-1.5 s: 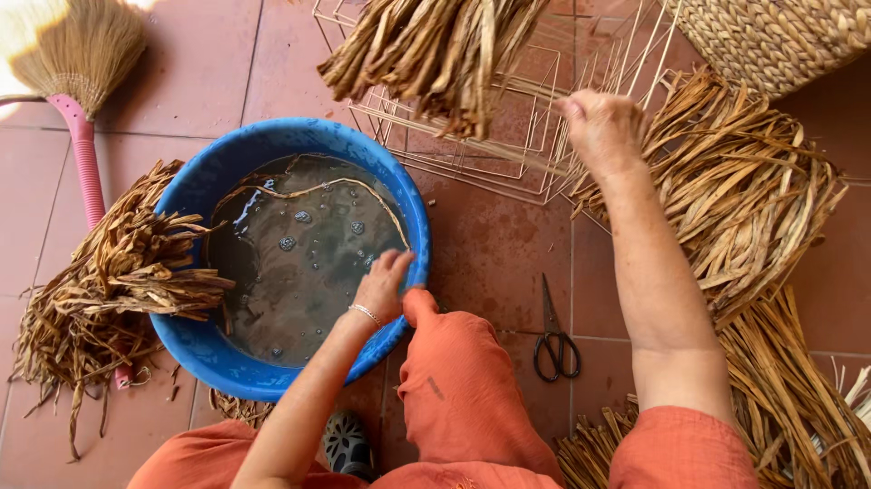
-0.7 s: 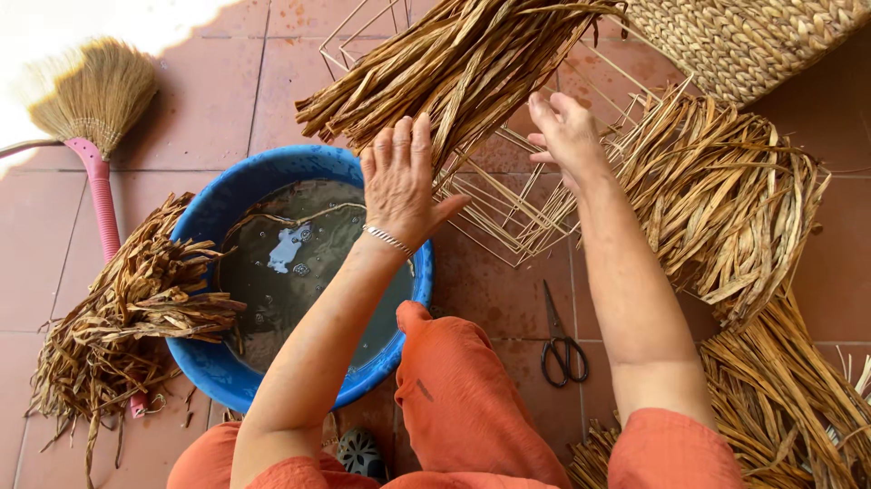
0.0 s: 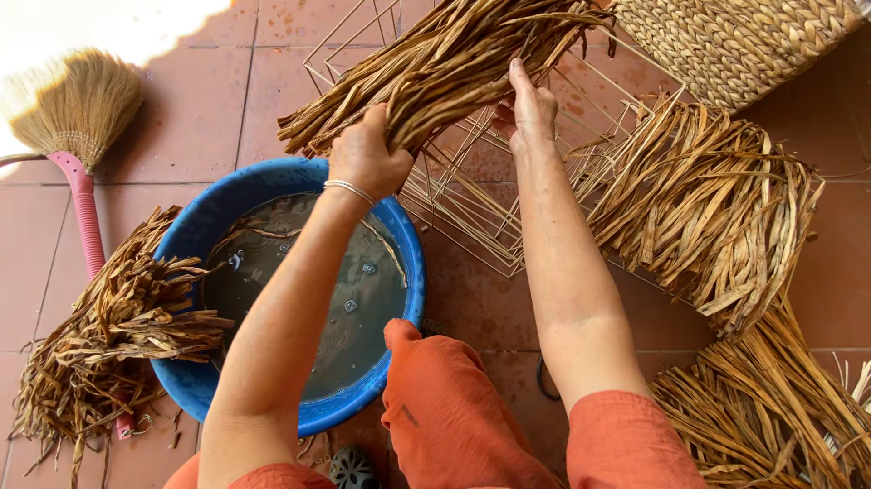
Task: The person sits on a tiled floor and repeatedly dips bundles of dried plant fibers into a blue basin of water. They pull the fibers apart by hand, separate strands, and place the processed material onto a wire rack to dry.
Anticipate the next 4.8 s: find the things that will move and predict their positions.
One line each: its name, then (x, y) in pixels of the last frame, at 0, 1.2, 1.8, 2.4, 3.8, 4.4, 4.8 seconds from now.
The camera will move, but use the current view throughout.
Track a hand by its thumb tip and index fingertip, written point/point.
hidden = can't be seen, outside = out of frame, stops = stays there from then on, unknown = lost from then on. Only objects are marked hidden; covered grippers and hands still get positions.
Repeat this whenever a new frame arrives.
loose bundle of long dried fibers: (442, 71) (483, 110) (471, 120) (463, 114) (459, 119) (449, 120) (453, 128)
left hand: (398, 149)/(388, 119) (507, 207)/(515, 174) (459, 183)/(455, 151) (470, 210)/(483, 180) (334, 64)/(326, 58) (321, 98)/(287, 60) (180, 194)/(173, 190)
right hand: (514, 61)/(517, 79) (630, 88)/(648, 81) (644, 86)/(672, 112) (583, 85)/(591, 92) (494, 51)/(479, 52) (502, 55)/(481, 61) (498, 77)/(485, 90)

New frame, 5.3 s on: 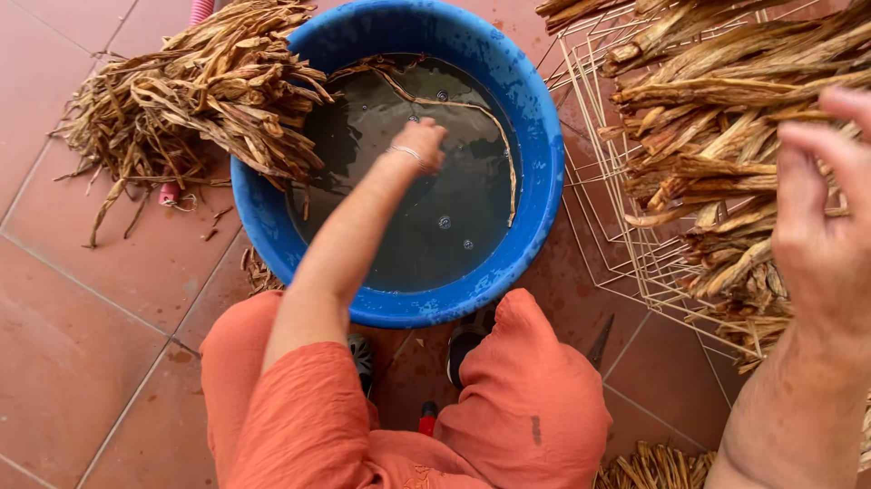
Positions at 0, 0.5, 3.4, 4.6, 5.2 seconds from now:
tied bundle of short dried fibers: (197, 98) (197, 98) (34, 295) (69, 368) (71, 360)
left hand: (440, 158)/(448, 135) (475, 197)/(483, 189) outside (216, 342)/(184, 358) (237, 223)/(214, 218)
right hand: (799, 172)/(798, 156) (785, 272)/(781, 248) (518, 231)/(521, 235) (526, 228)/(530, 224) (545, 266)/(542, 252)

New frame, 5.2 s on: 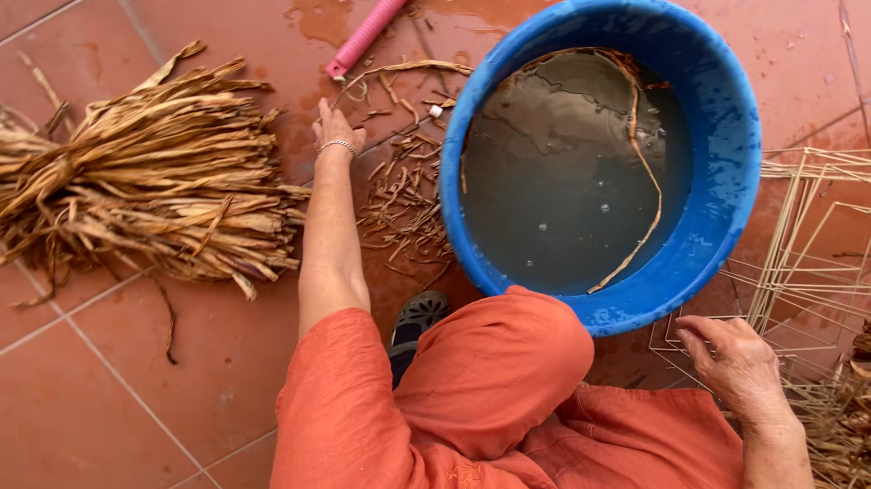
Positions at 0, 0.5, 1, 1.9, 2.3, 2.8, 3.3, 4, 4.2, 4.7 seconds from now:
single dried fiber strand: (406, 65) hidden hidden (493, 196) (504, 214) (504, 230) (510, 252) (542, 241) (494, 217) (495, 256)
right hand: (682, 334)/(682, 321) (674, 336)/(676, 321) (661, 340)/(666, 327) (559, 234)/(557, 229) (581, 233)/(580, 229) (608, 217)/(587, 217) (679, 228)/(662, 225) (719, 215)/(701, 211) (574, 214)/(571, 214) (581, 210)/(573, 208)

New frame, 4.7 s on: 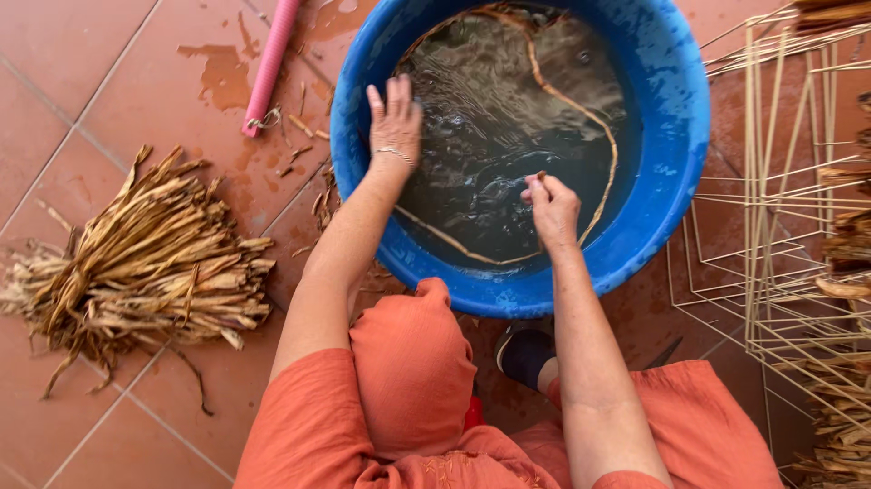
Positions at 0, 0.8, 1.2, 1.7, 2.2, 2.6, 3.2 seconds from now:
single dried fiber strand: (463, 250) (460, 262) (466, 261) (508, 193) (519, 193) (493, 199) (471, 198)
left hand: (418, 121)/(412, 99) (463, 214)/(473, 190) (522, 174)/(532, 184) (535, 202)/(539, 194) (517, 197)/(522, 193) (512, 173)/(510, 174) (474, 199)/(474, 203)
right hand: (530, 178)/(523, 178) (511, 193)/(504, 189) (523, 167)/(512, 157) (616, 121)/(603, 123) (638, 99)/(635, 102) (495, 163)/(497, 175) (552, 163)/(566, 166)

